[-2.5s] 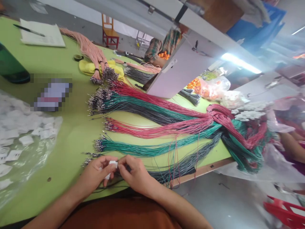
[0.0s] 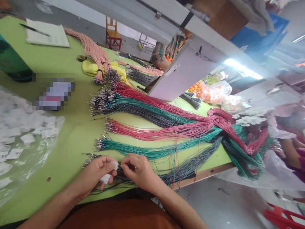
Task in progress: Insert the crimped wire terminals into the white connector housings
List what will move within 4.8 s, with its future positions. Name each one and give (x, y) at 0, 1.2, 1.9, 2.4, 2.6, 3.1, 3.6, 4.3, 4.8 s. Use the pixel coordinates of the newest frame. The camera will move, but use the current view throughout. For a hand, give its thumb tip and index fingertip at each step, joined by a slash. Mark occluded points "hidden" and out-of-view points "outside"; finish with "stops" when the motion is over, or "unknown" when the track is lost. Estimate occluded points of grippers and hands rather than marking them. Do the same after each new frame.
red crimped wire: hidden (142, 140) (123, 165) (121, 164) (120, 165) hidden hidden hidden hidden
left hand: (117, 162)/(116, 165) (119, 163)/(117, 162) (117, 163)/(116, 161) (118, 162)/(116, 162) (119, 163)/(117, 164) (110, 158)/(112, 153) (110, 159)/(110, 154) (112, 159)/(114, 157) (112, 159)/(114, 157)
right hand: (124, 163)/(121, 167) (142, 142)/(140, 144) (127, 162)/(126, 167) (126, 161)/(125, 167) (123, 162)/(121, 168) (164, 200)/(164, 212) (132, 226)/(128, 227) (125, 161)/(121, 158) (125, 164)/(123, 170)

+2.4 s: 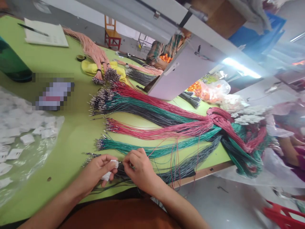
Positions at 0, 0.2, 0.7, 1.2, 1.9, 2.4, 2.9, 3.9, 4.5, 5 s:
white connector housing: hidden hidden (108, 161) (107, 156) (111, 159) (112, 161) (113, 162) stops
white connector housing: hidden hidden (96, 172) (96, 171) (100, 172) (99, 173) (99, 166) (102, 166) stops
green crimped wire: hidden hidden hidden hidden hidden hidden hidden (136, 148) (143, 147) (126, 152)
left hand: (118, 161)/(117, 162) (119, 162)/(117, 164) (111, 157)/(112, 152) (111, 158)/(111, 153) (113, 158)/(115, 156) (113, 158)/(114, 157) (115, 159)/(116, 158) (117, 160)/(114, 151) stops
right hand: (127, 160)/(126, 166) (123, 161)/(122, 167) (165, 198)/(165, 210) (133, 223)/(129, 225) (126, 160)/(122, 157) (126, 163)/(123, 169) (123, 161)/(122, 169) (138, 146)/(137, 150) (145, 147)/(143, 151) (127, 151)/(124, 153)

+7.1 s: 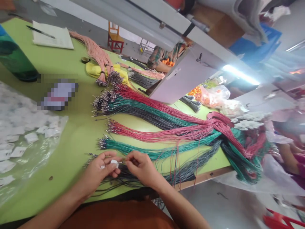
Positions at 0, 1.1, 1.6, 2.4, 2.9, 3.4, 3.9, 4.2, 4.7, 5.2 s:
white connector housing: (102, 167) (102, 166) (100, 170) (112, 162) (115, 163) (114, 161) (116, 165) (116, 164) (117, 167) (118, 168)
green crimped wire: hidden hidden hidden hidden hidden hidden hidden hidden (133, 147) (144, 151)
left hand: (118, 162)/(115, 155) (118, 162)/(115, 154) (110, 155)/(111, 152) (114, 158)/(113, 152) (115, 160)/(116, 158) (114, 156)/(115, 157) (118, 162)/(118, 163) (117, 160)/(118, 161) (119, 162)/(119, 164) (120, 162)/(120, 158)
right hand: (126, 162)/(124, 165) (122, 161)/(120, 165) (155, 194)/(153, 204) (123, 206)/(117, 203) (127, 165)/(124, 169) (129, 160)/(125, 163) (122, 164)/(119, 168) (124, 164)/(121, 167) (132, 149)/(130, 152) (144, 150)/(142, 153)

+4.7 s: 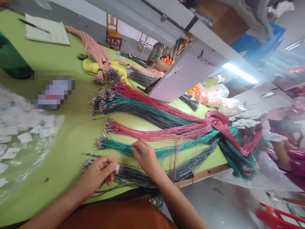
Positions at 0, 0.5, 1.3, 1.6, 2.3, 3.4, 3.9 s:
green crimped wire: (132, 147) (144, 151) (126, 162) (124, 164) hidden hidden hidden
red crimped wire: hidden hidden hidden hidden (135, 138) (125, 157) (123, 164)
left hand: (119, 163)/(118, 164) (120, 162)/(119, 158) (116, 160)/(116, 161) stops
right hand: (132, 149)/(130, 152) (144, 150)/(142, 154) (130, 160)/(128, 165) (130, 162)/(127, 167) (134, 142)/(132, 145) (125, 158)/(123, 161) (127, 160)/(126, 166)

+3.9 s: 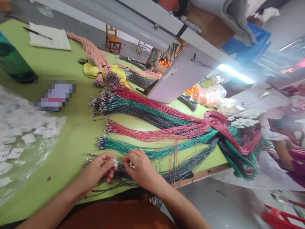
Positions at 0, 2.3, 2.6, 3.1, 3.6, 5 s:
handful of white connector housings: hidden hidden (57, 162) (105, 172) (103, 170) (106, 171)
dark gray crimped wire: hidden hidden (142, 184) (125, 163) (122, 162) hidden
right hand: (126, 159)/(126, 165) (134, 180)/(136, 181) (144, 182)/(147, 185) (127, 165)/(125, 168) (125, 161)/(122, 164) (136, 145)/(134, 148)

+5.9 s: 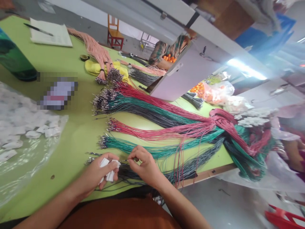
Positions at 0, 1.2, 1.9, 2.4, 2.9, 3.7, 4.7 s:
handful of white connector housings: (107, 170) (107, 170) (108, 169) (107, 169) (109, 170) (108, 169) (86, 153)
white connector housing: (117, 164) (118, 166) (117, 163) (116, 163) (117, 164) (133, 175) hidden
green crimped wire: (127, 160) (121, 165) hidden hidden hidden hidden hidden
red crimped wire: hidden hidden (128, 151) (124, 162) (122, 163) hidden hidden
left hand: (119, 160)/(118, 160) (120, 161)/(118, 161) (120, 159)/(118, 160) (119, 159)/(117, 158) (121, 161)/(119, 160) (117, 156)/(118, 156) (98, 143)/(96, 141)
right hand: (130, 158)/(128, 162) (124, 164)/(122, 168) (135, 150)/(132, 152) (128, 160)/(127, 164) (124, 161)/(124, 166) (143, 173)/(142, 179) (139, 168)/(136, 171)

